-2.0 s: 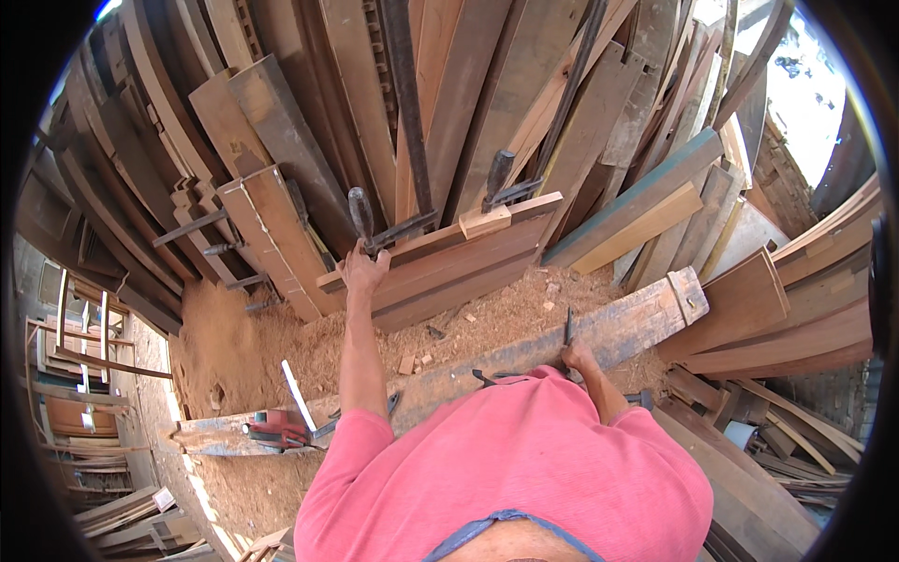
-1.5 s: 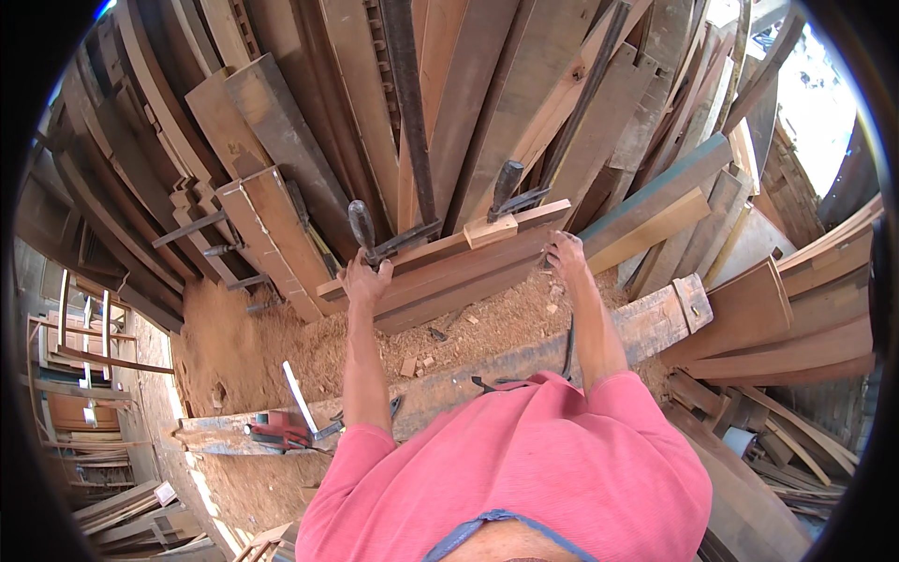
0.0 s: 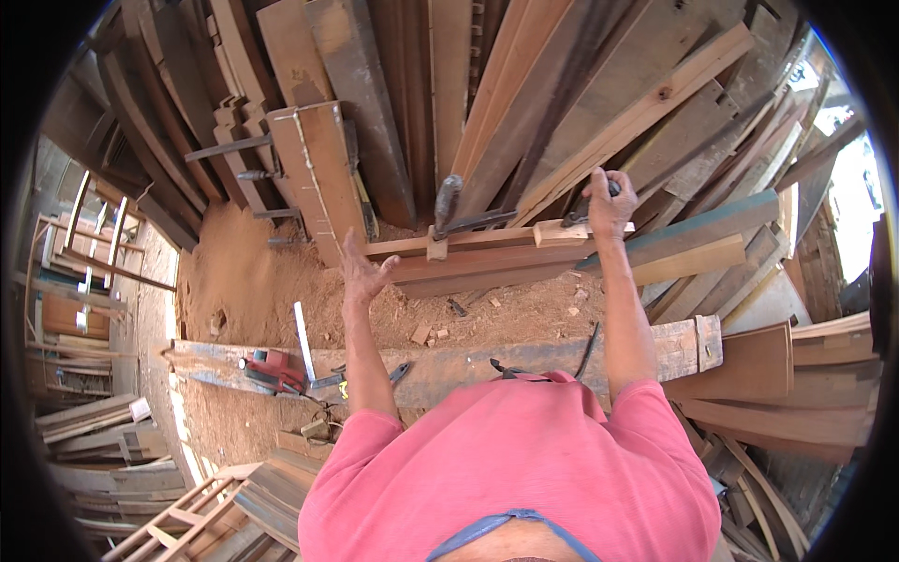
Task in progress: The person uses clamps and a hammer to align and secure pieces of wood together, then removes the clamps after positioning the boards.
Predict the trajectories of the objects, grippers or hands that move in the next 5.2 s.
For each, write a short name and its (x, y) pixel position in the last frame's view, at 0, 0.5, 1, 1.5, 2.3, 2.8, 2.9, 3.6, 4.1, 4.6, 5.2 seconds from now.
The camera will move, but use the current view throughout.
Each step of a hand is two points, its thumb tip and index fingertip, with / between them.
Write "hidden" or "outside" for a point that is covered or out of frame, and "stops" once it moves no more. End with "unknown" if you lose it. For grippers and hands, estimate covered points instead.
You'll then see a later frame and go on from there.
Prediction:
reddish wooden board panel: (485, 261) (474, 263) (473, 263) (476, 263) (487, 260) (484, 255) (479, 252) (480, 249) (482, 248) (468, 251) (468, 252)
long steel bar clamp with gray handle: (480, 218) (489, 216) (487, 215) (488, 217) (485, 202) (486, 189) (489, 189) (509, 185) (518, 191) stops
long steel bar clamp with black handle: (607, 201) (615, 196) (617, 194) (618, 197) (599, 179) (600, 171) (602, 169) (630, 175) (640, 187) stops
left hand: (396, 259)/(357, 232) (397, 263)/(384, 250) (398, 259)/(383, 248) (398, 262)/(384, 253) (483, 447)/(485, 448) (471, 448)/(484, 449) (458, 441)/(472, 443) (409, 408)/(408, 413) (314, 174)/(291, 147) (303, 123)/(289, 109) (294, 124)/(288, 110)
right hand: (595, 168)/(596, 177) (602, 167)/(602, 177) (604, 165)/(605, 174) (606, 170)/(608, 179) (587, 156)/(591, 162) (591, 144)/(595, 150) (593, 142)/(598, 149) (614, 142)/(619, 151) (622, 153)/(629, 160) (622, 156)/(622, 170) (626, 156)/(625, 171)

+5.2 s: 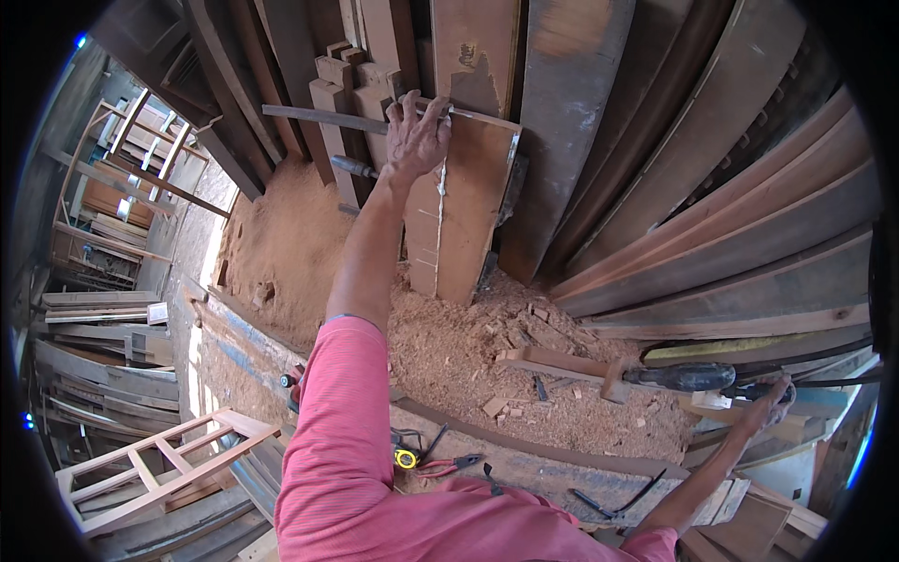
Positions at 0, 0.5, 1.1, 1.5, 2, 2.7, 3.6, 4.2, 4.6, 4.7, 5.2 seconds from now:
reddish wooden board panel: (597, 377) (600, 369) (604, 369) (617, 390) (613, 406) (620, 423) (627, 435) (625, 430) (623, 428) (624, 436) (622, 406)
long steel bar clamp with gray handle: (695, 378) (694, 361) (687, 344) (678, 355) (674, 375) (672, 395) (664, 400) (667, 392) (668, 386) (672, 397) (686, 401)
long steel bar clamp with black handle: (773, 391) (772, 382) (767, 379) (767, 379) (764, 400) (755, 422) (753, 426) (758, 417) (758, 412) (763, 432) (760, 394)
left hand: (443, 123)/(440, 98) (447, 124)/(445, 99) (442, 133)/(442, 98) (558, 353)/(551, 327) (558, 372)/(540, 347) (548, 388)/(535, 367) (562, 403)/(567, 377) (569, 395)/(577, 361) (574, 394)/(581, 357) (573, 391)/(580, 354) (579, 380)/(578, 353)
right hand: (788, 376)/(777, 380) (789, 365)/(779, 370) (784, 360)/(780, 362) (783, 357)/(779, 361) (777, 381)/(776, 382) (765, 407)/(766, 408) (758, 408)/(764, 410) (765, 397)/(772, 399) (765, 403)/(777, 407) (761, 427)/(781, 427) (683, 343)/(684, 358)

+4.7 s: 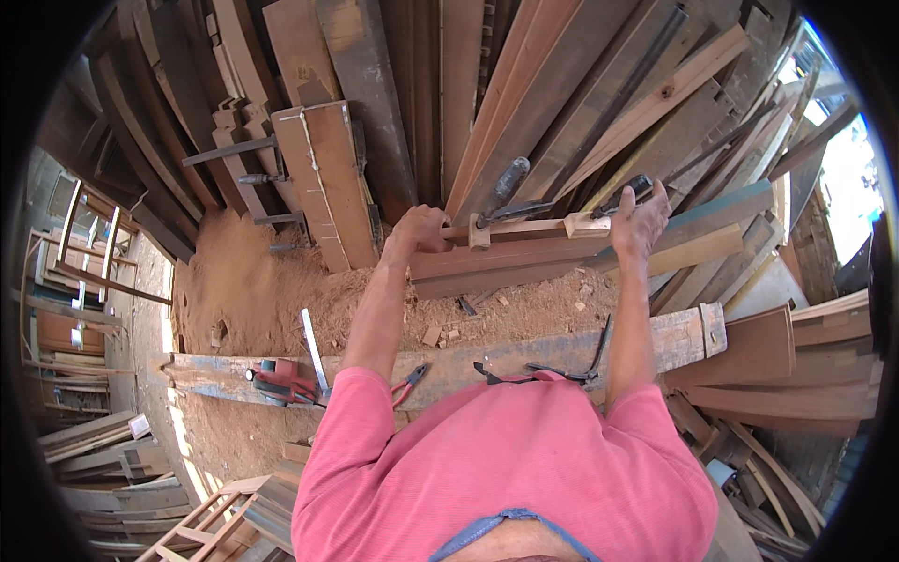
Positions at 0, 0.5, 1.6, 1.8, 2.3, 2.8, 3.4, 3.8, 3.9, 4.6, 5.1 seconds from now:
reddish wooden board panel: (508, 259) (510, 254) (523, 238) (529, 233) (518, 241) (522, 240) (513, 247) stops
long steel bar clamp with gray handle: (525, 208) (527, 196) (529, 176) (533, 177) (528, 178) (531, 175) (532, 181) (527, 178) (531, 180) (531, 177) (528, 166)
long steel bar clamp with black handle: (635, 194) (627, 185) (615, 175) (613, 176) (614, 174) (614, 171) (619, 175) (617, 170) (617, 172) (619, 172) (613, 177)
right hand: (623, 187)/(654, 184) (488, 154)/(499, 165) (481, 136)/(496, 148) (480, 139)/(490, 150) (483, 129)/(496, 143) (483, 134)/(497, 147) (484, 134)/(497, 147) (484, 142)/(498, 149) (482, 143)/(496, 150) (478, 152)/(488, 153) (494, 148)/(502, 143)

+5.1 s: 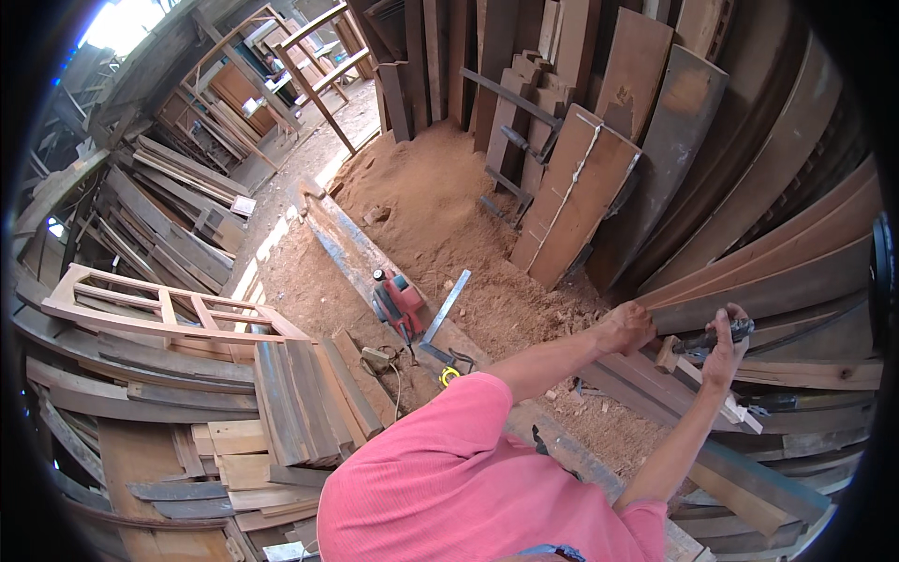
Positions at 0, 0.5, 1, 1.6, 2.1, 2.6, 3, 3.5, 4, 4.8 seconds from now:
reddish wooden board panel: (660, 386) (667, 383) (664, 389) (678, 401) (670, 393) (666, 383) (653, 377) (655, 385) (667, 398) (680, 420)
long steel bar clamp with gray handle: (730, 344) (721, 350) (722, 349) (714, 294) (693, 260) stops
long steel bar clamp with black handle: (766, 405) (774, 401) (775, 405) (775, 440) (775, 425) (770, 399) (762, 395) (755, 410) (762, 417) (757, 448)
left hand: (637, 334)/(634, 336) (648, 373)/(658, 316) (658, 366)/(653, 321) (644, 376)/(645, 347) (644, 365)/(647, 342) (636, 355)/(640, 329) (611, 343)/(615, 317) (610, 344)/(617, 319) (616, 349)/(624, 328) (712, 439)/(737, 435)
right hand: (725, 311)/(732, 310) (723, 306)/(728, 307) (721, 294)/(721, 299) (702, 246)/(714, 255) (780, 411)/(783, 424) (775, 375)/(770, 387) (767, 373)/(761, 389) (755, 383)/(757, 398) (771, 390)/(767, 403) (768, 424)/(759, 430)

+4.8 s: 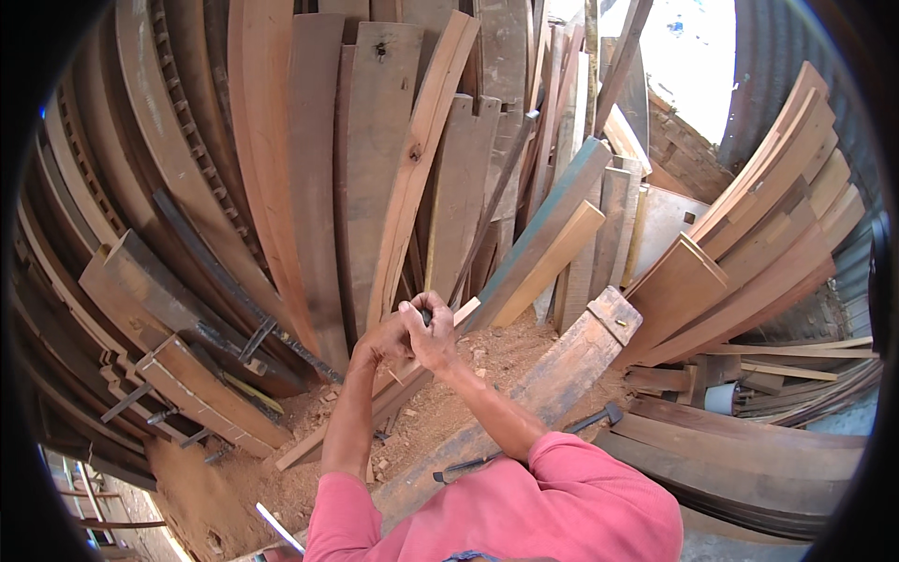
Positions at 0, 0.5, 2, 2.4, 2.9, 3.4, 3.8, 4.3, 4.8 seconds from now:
reddish wooden board panel: (386, 396) (375, 392) (413, 383) (418, 363) (399, 383) (381, 392) (372, 388) (375, 387) (377, 381)
long steel bar clamp with black handle: (433, 318) (426, 314) (454, 320) (452, 303) (461, 307) (425, 302) (415, 282) (414, 284) (407, 280)
left hand: (423, 357)/(432, 322) (437, 344)/(431, 317) (447, 374)/(458, 344) (458, 343)/(454, 321) (399, 377)/(379, 335) (376, 415)/(376, 390) (365, 401)/(351, 385) (359, 400)/(355, 391) (354, 397)/(353, 388)
right hand: (405, 306)/(414, 314) (389, 310)/(412, 324) (418, 311)/(437, 328) (406, 315)/(432, 318) (440, 297)/(451, 305) (401, 294)/(424, 299) (388, 273)/(402, 280) (386, 276)/(404, 280) (381, 281)/(396, 284)

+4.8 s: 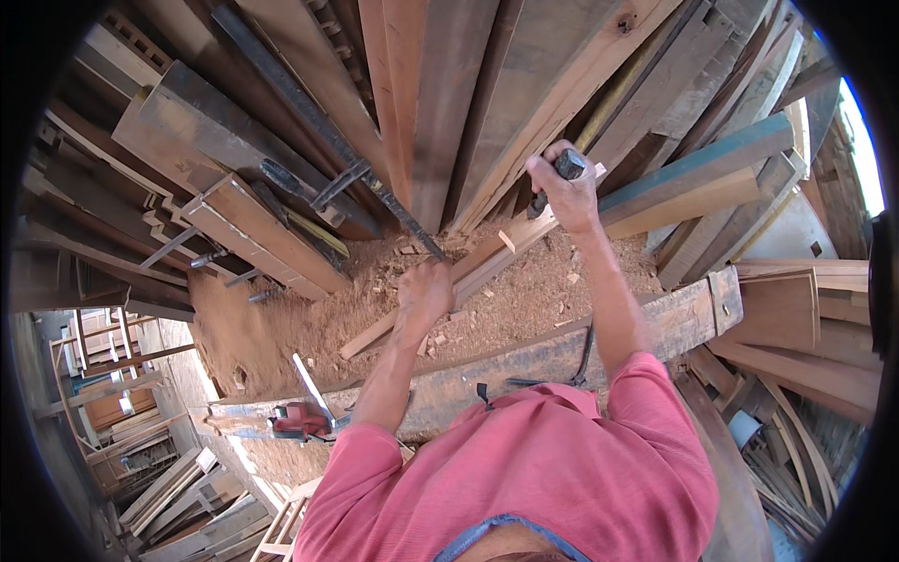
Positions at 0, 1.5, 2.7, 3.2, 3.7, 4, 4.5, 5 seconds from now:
long steel bar clamp with black handle: (566, 171) (559, 165) (553, 160) (547, 156) (550, 156) (551, 156) (546, 148) (540, 145)
right hand: (531, 160)/(547, 169) (521, 155)/(539, 163) (511, 174)/(529, 166) (511, 170)/(526, 167) (512, 155)/(524, 151) (522, 138)/(542, 139) (501, 143)/(520, 142) (502, 141)/(518, 145)

